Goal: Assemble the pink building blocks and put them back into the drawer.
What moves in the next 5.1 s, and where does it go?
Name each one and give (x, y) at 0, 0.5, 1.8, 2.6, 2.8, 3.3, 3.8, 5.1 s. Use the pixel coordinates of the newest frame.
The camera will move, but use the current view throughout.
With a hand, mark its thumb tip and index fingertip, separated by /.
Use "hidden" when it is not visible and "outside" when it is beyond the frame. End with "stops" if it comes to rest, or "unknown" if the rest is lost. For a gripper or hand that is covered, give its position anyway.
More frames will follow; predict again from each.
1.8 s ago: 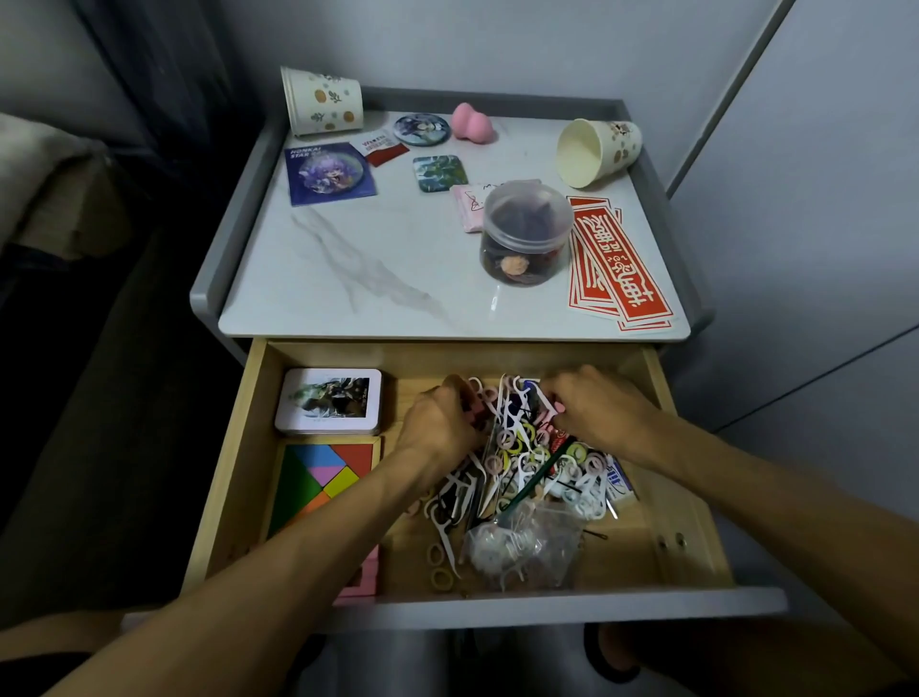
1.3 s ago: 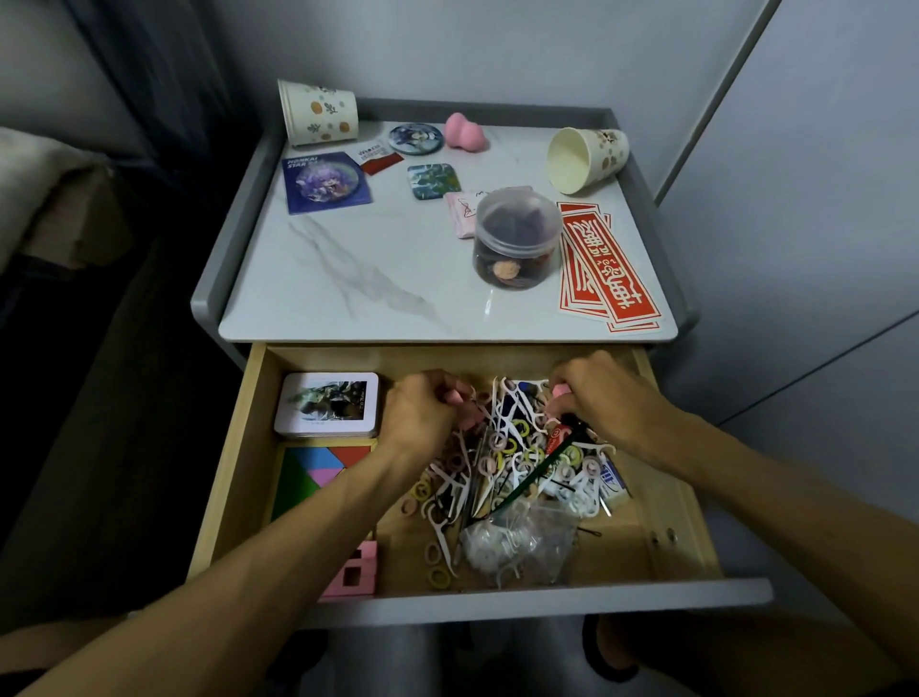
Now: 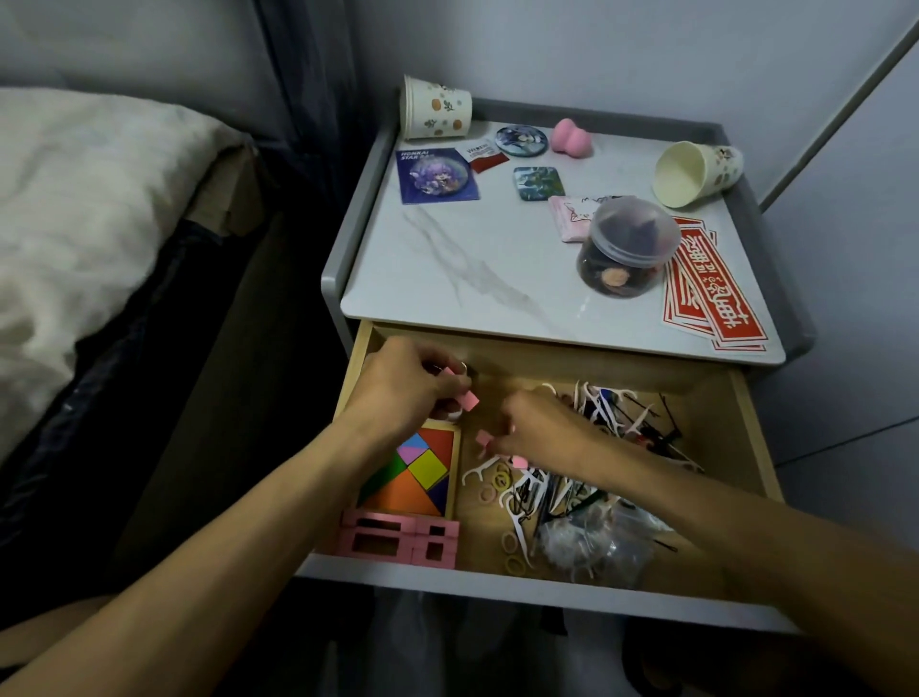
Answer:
pink building block (base piece): (461, 392) (493, 411) (454, 386) (497, 414) (502, 413) (505, 412) (492, 386) (495, 389)
small pink building block: (518, 461) (496, 372) (465, 370) (510, 407) (510, 399) (509, 383) (508, 365) (507, 369)
small pink building block: (485, 440) (485, 440) (484, 437) (504, 374) (502, 380) (506, 374) (533, 368) (517, 343)
left hand: (462, 381)/(462, 377) (484, 398)/(488, 400) (445, 354)/(445, 360) (488, 384)/(500, 379) (493, 382)/(504, 377) (501, 378)/(503, 385) (480, 354)/(490, 362) (486, 367)/(486, 364)
right hand: (486, 445)/(496, 440) (511, 371)/(493, 363) (483, 438)/(498, 432) (506, 394)/(505, 396) (505, 393)/(504, 397) (505, 395)/(510, 393) (503, 389)/(503, 359) (531, 353)/(511, 328)

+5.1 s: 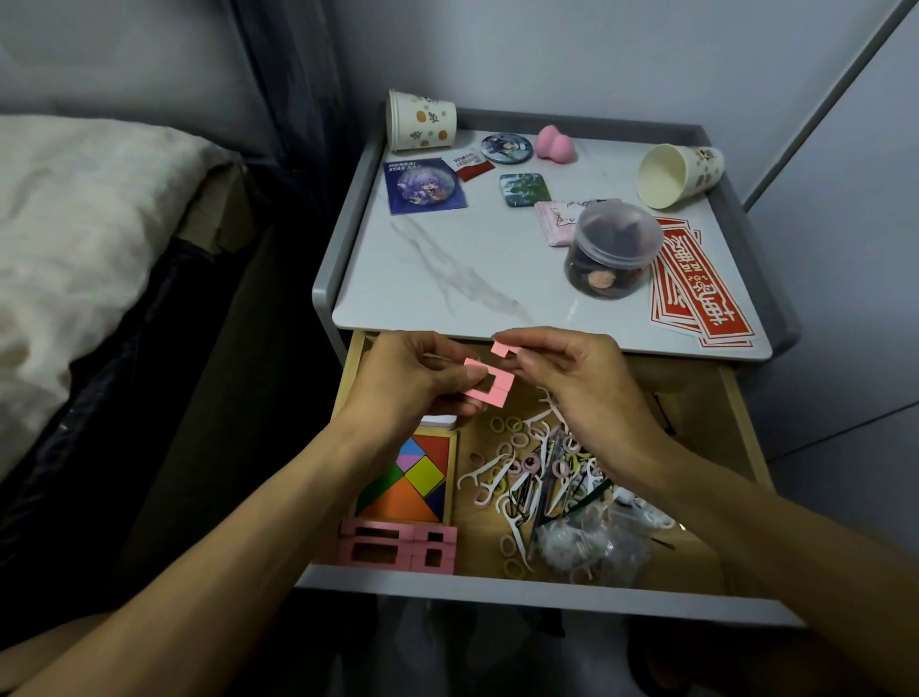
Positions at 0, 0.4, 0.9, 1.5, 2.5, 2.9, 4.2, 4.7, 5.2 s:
pink building block (base piece): (485, 394) (487, 397) (483, 392) (480, 389) (470, 387) (470, 385) (373, 552) (370, 556) (364, 555)
small pink building block: (497, 374) (498, 378) (499, 373) (491, 370) (481, 368) (482, 368) (374, 534) (372, 539) (367, 539)
small pink building block: (504, 348) (485, 355) (487, 349) (487, 347) (479, 350) (478, 349) (365, 523) stops
left hand: (475, 373)/(476, 370) (480, 376)/(483, 366) (473, 362)/(482, 356) (467, 356)/(477, 348) (457, 356)/(465, 360) (459, 354)/(465, 354) (369, 381)/(352, 377) (373, 386)/(354, 374) (372, 390)/(355, 374)
right hand: (519, 357)/(499, 333) (504, 365)/(491, 346) (507, 354)/(486, 334) (486, 365)/(480, 327) (479, 401)/(481, 343) (482, 399)/(480, 336) (401, 509)/(354, 500) (395, 513)/(359, 500) (386, 519)/(363, 509)

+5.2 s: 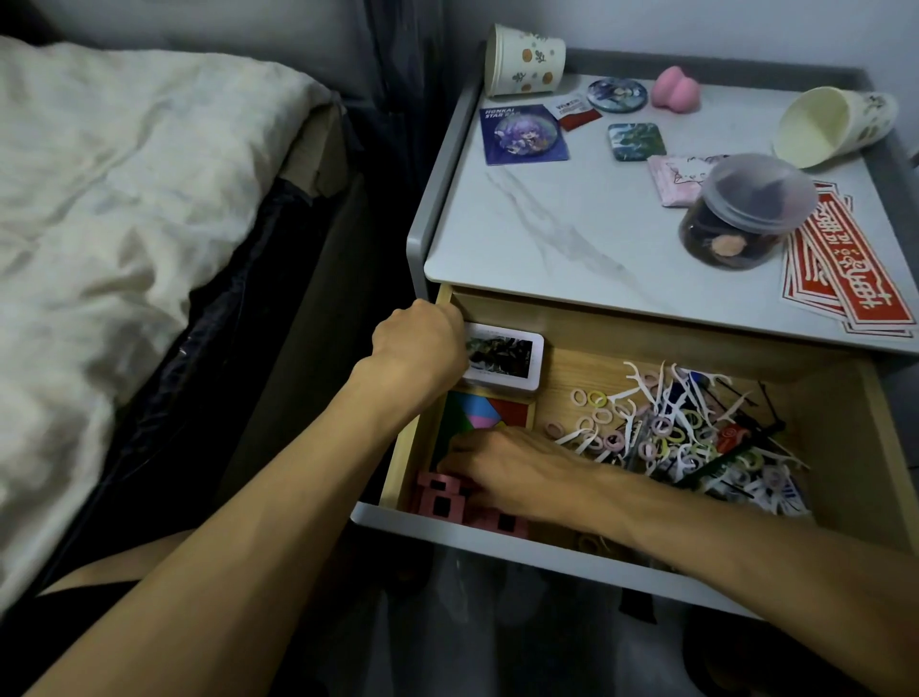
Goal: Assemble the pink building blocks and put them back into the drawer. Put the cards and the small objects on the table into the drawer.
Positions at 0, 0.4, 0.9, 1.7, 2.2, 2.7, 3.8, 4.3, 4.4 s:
left hand: (457, 348)/(440, 331) (459, 348)/(440, 334) (457, 356)/(439, 334) (457, 348)/(444, 331) (461, 351)/(445, 331) (467, 359)/(447, 339) (567, 265)/(552, 273) (554, 136)/(529, 125) (554, 121)/(517, 119)
right hand: (461, 478)/(439, 466) (459, 479)/(436, 470) (453, 488)/(435, 470) (600, 494)/(596, 477) (549, 495)/(548, 473) (591, 517)/(587, 513) (628, 326)/(616, 322) (639, 123)/(655, 104) (625, 137)/(649, 110)

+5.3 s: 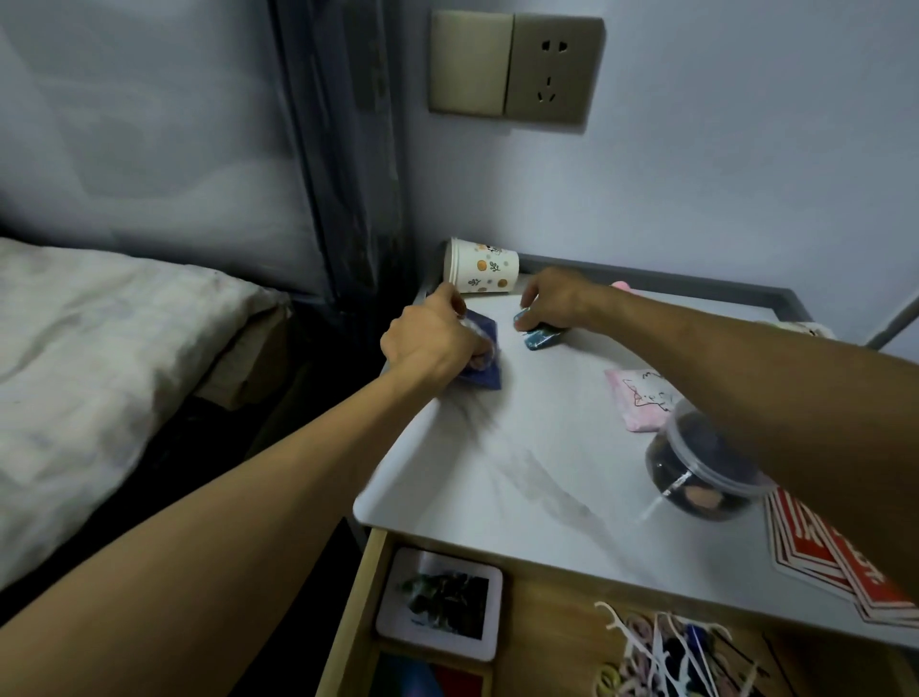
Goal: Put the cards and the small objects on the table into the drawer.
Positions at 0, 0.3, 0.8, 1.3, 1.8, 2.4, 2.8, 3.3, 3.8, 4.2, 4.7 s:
purple card with round badge: (472, 349) (470, 364) (463, 411) outside (382, 674) (286, 626) (296, 623) (335, 621) (347, 672) (355, 671) (322, 606)
green square badge: (540, 332) (551, 352) (544, 356) (568, 671) (516, 623) (417, 580) (420, 576) hidden hidden hidden (418, 601)
small red and white packet: hidden hidden (530, 394) (507, 669) (426, 638) (325, 586) (338, 584) (378, 579) (445, 614) (431, 606) (490, 592)
left hand: (486, 341)/(463, 306) (472, 356)/(472, 351) (462, 393)/(486, 398) (531, 696)/outside (407, 627)/(380, 658) (318, 573)/(295, 585) (327, 574)/(315, 568) (361, 580)/(347, 570) (400, 639)/(379, 663) (388, 643)/(377, 660) (322, 617)/(330, 621)
right hand: (514, 327)/(534, 321) (515, 345)/(555, 336) (505, 353)/(530, 331) (548, 666)/(544, 602) (517, 656)/(504, 612) (420, 588)/(428, 569) (415, 573)/(436, 572) (407, 646)/(389, 649) (469, 619)/(462, 633) (424, 672)/(406, 654) (498, 609)/(503, 643)

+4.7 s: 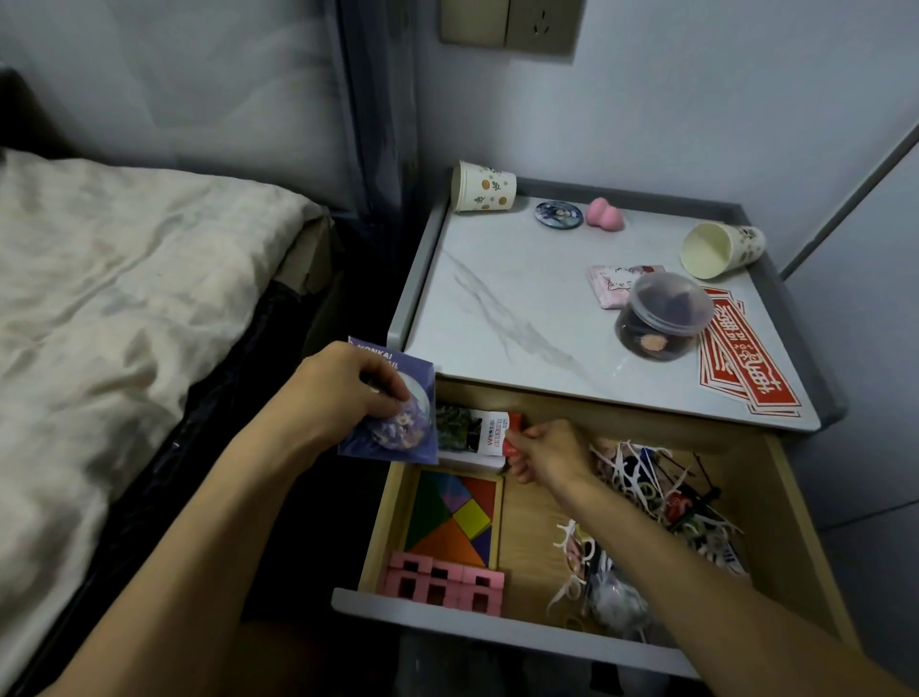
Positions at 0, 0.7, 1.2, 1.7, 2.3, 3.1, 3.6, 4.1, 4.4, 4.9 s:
purple card with round badge: (393, 408) (411, 423) (480, 493) (451, 511) stops
crumpled clear plastic bag: (620, 602) (620, 602) (620, 602) (620, 602) (620, 602) (620, 602) (620, 602) (620, 602) (620, 602) (654, 616)
left hand: (399, 406)/(409, 399) (410, 423)/(398, 374) (424, 417)/(395, 391) (437, 433)/(418, 429) (451, 424)/(434, 416) (610, 534)/(599, 520) (599, 515)/(580, 487) (608, 524)/(594, 483) (611, 597)/(607, 548) (633, 594)/(653, 596)
right hand: (507, 435)/(512, 451) (492, 406)/(481, 435) (522, 496)/(520, 502) (489, 517)/(487, 521) (521, 513)/(523, 519) (683, 528)/(661, 517) (713, 497)/(686, 489) (694, 499)/(680, 496) (696, 578)/(663, 573) (726, 568)/(686, 536)

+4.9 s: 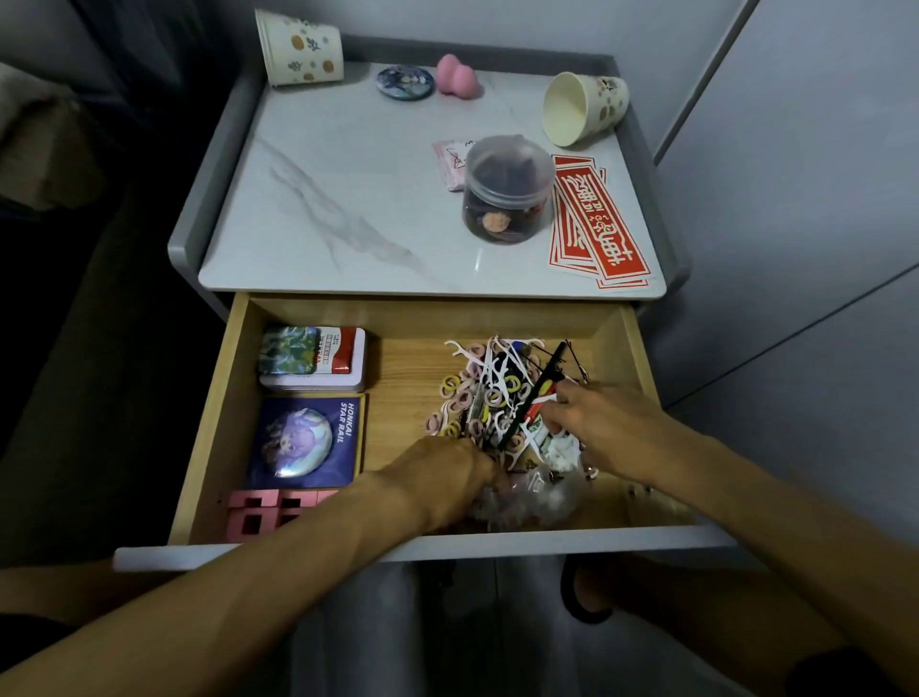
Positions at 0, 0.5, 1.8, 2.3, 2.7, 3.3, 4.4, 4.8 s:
pile of floss picks and hair ties: (498, 401) (500, 401) (495, 431) stops
small white patterned bundle: hidden hidden (497, 396) (488, 394) (500, 387) (476, 363) (416, 317) (422, 321)
left hand: (490, 485)/(512, 482) (505, 479)/(519, 467) (507, 398)/(499, 388) (491, 388)/(488, 387) (483, 384)/(499, 387) (477, 354)/(489, 357) (423, 307)/(421, 297) (432, 313)/(428, 300)
right hand: (583, 444)/(548, 421) (553, 476)/(552, 426) (505, 422)/(484, 362) (527, 401)/(521, 380) (502, 395)/(501, 379) (475, 378)/(475, 335) (537, 435)/(512, 408) (531, 409)/(513, 403)

